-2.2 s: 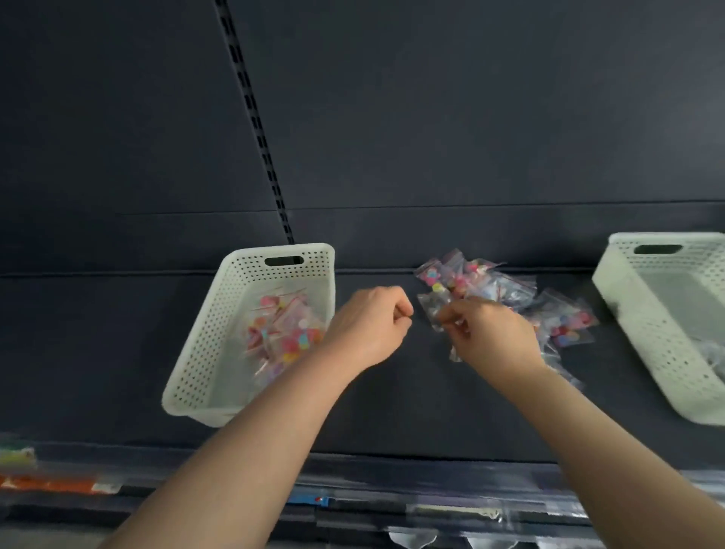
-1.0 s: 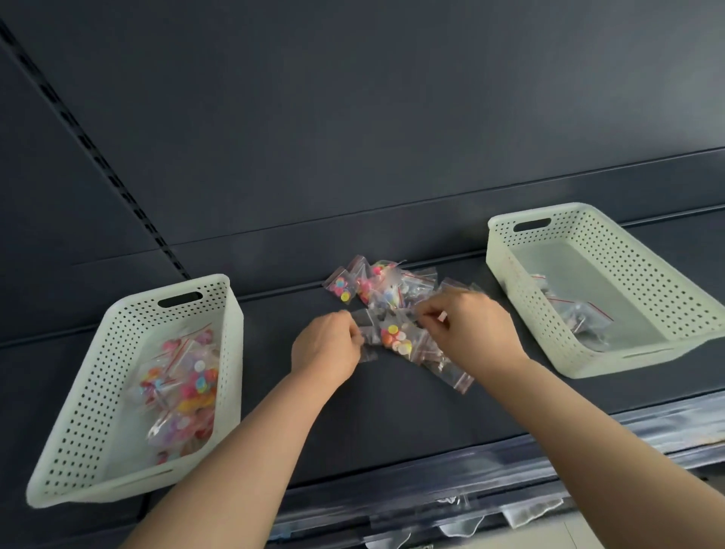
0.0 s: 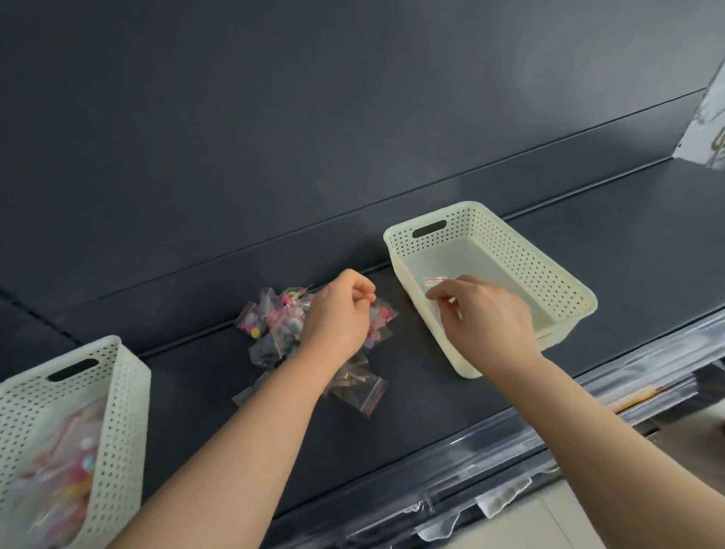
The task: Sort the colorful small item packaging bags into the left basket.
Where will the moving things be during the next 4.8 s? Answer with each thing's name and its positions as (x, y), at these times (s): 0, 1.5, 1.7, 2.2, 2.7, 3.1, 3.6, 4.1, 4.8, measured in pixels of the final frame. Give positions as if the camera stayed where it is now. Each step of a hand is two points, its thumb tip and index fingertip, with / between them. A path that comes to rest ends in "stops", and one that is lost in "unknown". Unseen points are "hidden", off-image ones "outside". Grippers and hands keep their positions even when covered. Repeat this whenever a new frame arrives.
clear bag of gray parts: hidden (271, 372) (305, 332) (457, 295) (450, 300) (450, 300) (450, 300) hidden hidden
clear bag of bronze metal parts: hidden (316, 347) (355, 304) (487, 287) stops
clear bag of gray parts: hidden hidden hidden (260, 354) (254, 356) (250, 357) (262, 358) (337, 312) hidden
clear bag of gray parts: hidden hidden hidden hidden hidden (326, 363) (334, 319) (424, 285) hidden
left hand: (359, 298)/(372, 291) (248, 372)/(251, 372) (294, 310)/(295, 316) (438, 270)/(449, 268) (271, 344)/(282, 339) (247, 372)/(257, 364) (262, 361)/(259, 352) (341, 309)/(349, 303) (316, 322)/(325, 309)
right hand: (446, 295)/(427, 292) (315, 346)/(304, 345) (354, 303)/(346, 301) (512, 277)/(488, 272) (357, 334)/(346, 336) (328, 357)/(331, 358) (331, 332)/(332, 336) (435, 272)/(430, 277) (404, 307)/(386, 304)

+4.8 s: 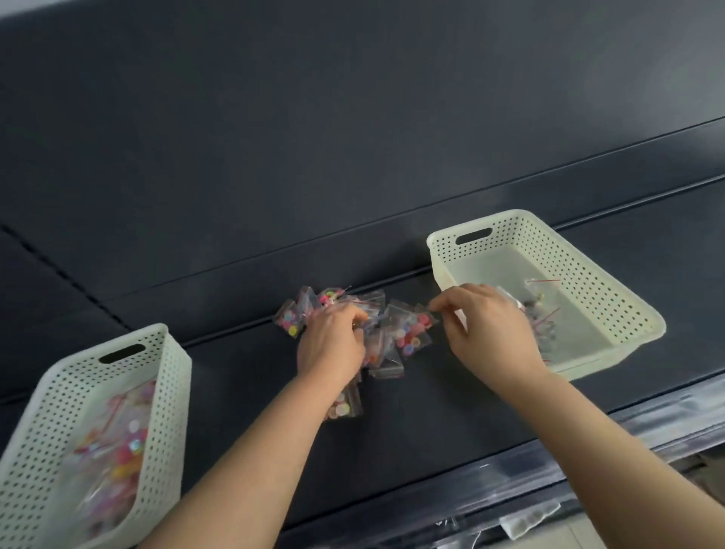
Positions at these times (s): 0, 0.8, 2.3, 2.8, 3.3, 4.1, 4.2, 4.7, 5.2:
clear bag of gray parts: hidden (299, 355) hidden (315, 354) (336, 306) (367, 302) (403, 289) hidden hidden
clear bag of gray parts: hidden hidden (361, 374) (351, 359) (366, 333) (417, 314) (467, 286) hidden hidden
left hand: (357, 324)/(365, 311) (343, 421)/(333, 380) (180, 374)/(189, 362) (300, 357)/(295, 345) (335, 307)/(323, 292) (363, 304)/(364, 289) (403, 294)/(404, 278) (437, 293)/(447, 276) (329, 354)/(339, 324)
right hand: (451, 315)/(432, 311) (357, 360)/(359, 340) (272, 372)/(259, 372) (355, 363)/(352, 357) (364, 324)/(365, 329) (416, 319)/(420, 322) (476, 292)/(477, 294) (531, 302)/(510, 299) (409, 351)/(396, 345)

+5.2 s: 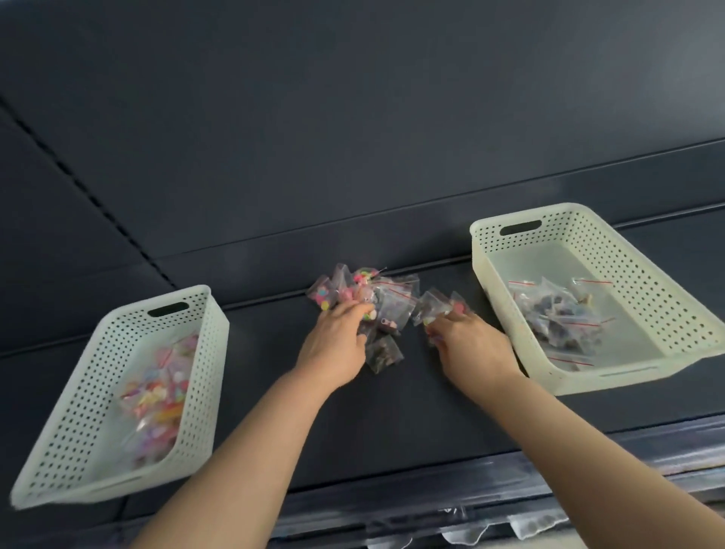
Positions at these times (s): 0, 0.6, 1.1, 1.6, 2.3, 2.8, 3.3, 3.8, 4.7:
bag of multicolored buttons: (367, 315) (367, 315) (354, 320) (165, 349) hidden hidden hidden hidden hidden
bag of red and pink buttons: (449, 308) (441, 311) (422, 335) (239, 324) hidden hidden hidden hidden hidden
bag of pink, blue and yellow buttons: (322, 294) (322, 294) (322, 294) (322, 294) (322, 294) (318, 290) (313, 328) (303, 335) hidden
bag of multicolored buttons: hidden hidden hidden hidden hidden (322, 321) (322, 321) (322, 321) (298, 322)
bag of pink buttons: hidden hidden hidden hidden hidden hidden (354, 298) (347, 321) (349, 306)
left hand: (361, 331)/(373, 304) (433, 358)/(430, 344) (345, 312)/(352, 314) (145, 345)/(157, 340) (224, 318)/(236, 311) (335, 315)/(356, 297) (312, 346)/(308, 336) (302, 344)/(300, 329) (308, 326)/(313, 304)
right hand: (442, 338)/(428, 330) (459, 322)/(449, 302) (435, 339)/(431, 333) (258, 325)/(245, 324) (325, 328)/(313, 325) (386, 347)/(370, 347) (371, 326)/(391, 329) (337, 320)/(340, 319) (337, 299)/(348, 308)

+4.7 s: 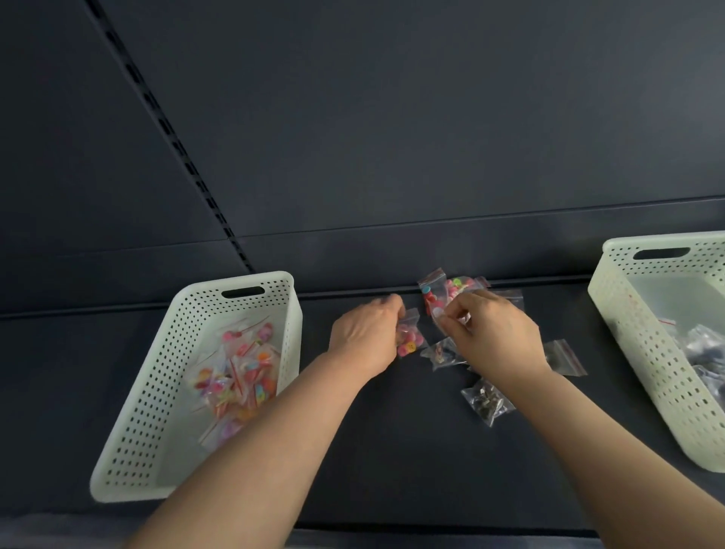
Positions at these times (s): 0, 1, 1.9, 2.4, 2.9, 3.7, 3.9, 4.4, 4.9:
bag of multicolored buttons: (408, 336) (138, 393) hidden hidden hidden hidden hidden hidden hidden
bag of pink buttons: (449, 318) (261, 323) hidden hidden hidden hidden hidden hidden hidden
clear bag of gray parts: (444, 354) (444, 354) (458, 347) (478, 347) outside hidden hidden hidden hidden
clear bag of gray parts: hidden (481, 368) (501, 358) (542, 354) outside hidden hidden hidden hidden
bag of red buttons: (434, 293) (434, 293) (434, 293) (434, 293) (434, 293) (442, 292) (444, 292) (400, 352) (402, 359)
bag of pink and green buttons: (461, 286) (461, 286) (461, 286) (461, 286) (461, 286) (461, 286) (461, 286) (444, 321) (441, 313)
left hand: (396, 332)/(402, 309) (168, 359)/(182, 340) (450, 353)/(448, 341) (476, 340)/(476, 337) outside (449, 312)/(473, 278) (449, 328)/(477, 297) (430, 369)/(404, 323) (408, 356)/(406, 349)
right hand: (440, 311)/(451, 322) (248, 317)/(254, 316) (524, 361)/(511, 356) (533, 334)/(530, 339) outside (548, 351)/(530, 341) (519, 338)/(509, 305) (488, 325)/(472, 318) (451, 308)/(451, 309)

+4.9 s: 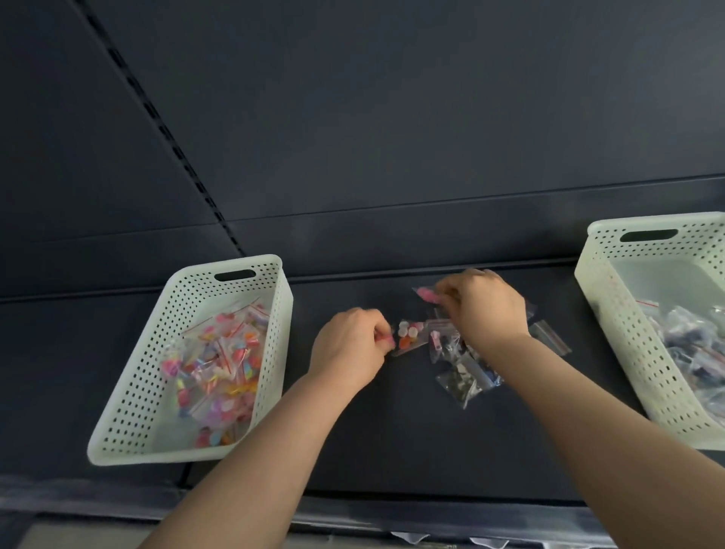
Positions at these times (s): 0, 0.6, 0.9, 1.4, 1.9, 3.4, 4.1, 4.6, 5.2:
bag of red buttons: (387, 338) (220, 331) hidden hidden hidden hidden hidden hidden hidden
bag of pink and green buttons: (429, 295) (273, 309) hidden hidden hidden hidden hidden hidden hidden
bag of orange and white buttons: (410, 335) (410, 335) (410, 335) (411, 334) (399, 325) (218, 358) stops
clear bag of dark metal parts: (462, 383) (462, 383) (462, 383) (462, 383) (462, 383) (460, 377) (723, 373) hidden hidden
clear bag of gray parts: hidden hidden hidden (449, 334) hidden (449, 340) (682, 312) hidden hidden
left hand: (391, 335)/(390, 328) (181, 350)/(198, 326) (216, 325)/(229, 311) (405, 333)/(403, 322) (389, 316)/(386, 314) (432, 335)/(441, 323) (674, 306)/(685, 297) (573, 304)/(591, 299) (461, 351)/(455, 340)
right hand: (435, 289)/(436, 291) (266, 304)/(254, 299) (304, 319)/(270, 317) (496, 340)/(475, 329) (459, 329)/(435, 324) (469, 375)/(480, 375) outside outside/(711, 335) (499, 365)/(497, 353)

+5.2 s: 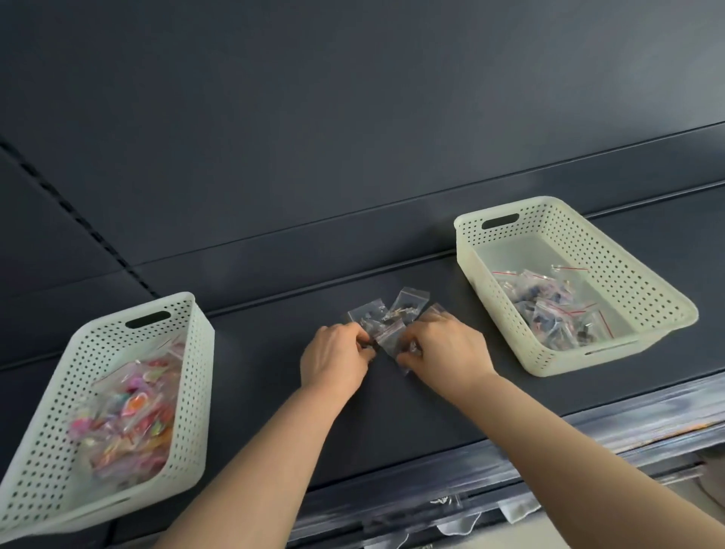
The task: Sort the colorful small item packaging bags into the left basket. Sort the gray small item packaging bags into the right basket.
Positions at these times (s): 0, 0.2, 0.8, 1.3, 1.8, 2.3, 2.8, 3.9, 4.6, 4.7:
clear bag of silver parts: (372, 337) (371, 338) (503, 282) hidden hidden hidden hidden hidden hidden hidden
clear bag of gray parts: (393, 337) (394, 342) (540, 290) (536, 300) (536, 300) (536, 300) hidden hidden hidden hidden
clear bag of gray parts: (368, 314) (368, 314) (368, 314) (368, 314) (379, 314) (375, 299) hidden hidden hidden hidden
clear bag of dark gray parts: (436, 314) (436, 314) hidden hidden (431, 323) (423, 324) (464, 290) hidden hidden hidden
left hand: (372, 344)/(367, 336) (374, 349)/(366, 342) (483, 284)/(489, 281) (506, 273)/(513, 273) (378, 318)/(376, 312) (371, 295)/(375, 290) (409, 307)/(409, 301) (477, 251)/(488, 245) (137, 413)/(145, 396) (84, 438)/(90, 418)
right hand: (401, 346)/(399, 338) (400, 346)/(399, 339) (562, 279)/(552, 283) (587, 279)/(564, 272) (452, 300)/(440, 297) (421, 331)/(424, 327) (477, 280)/(467, 279) (549, 275)/(524, 268) (251, 378)/(244, 382) (208, 395)/(209, 391)

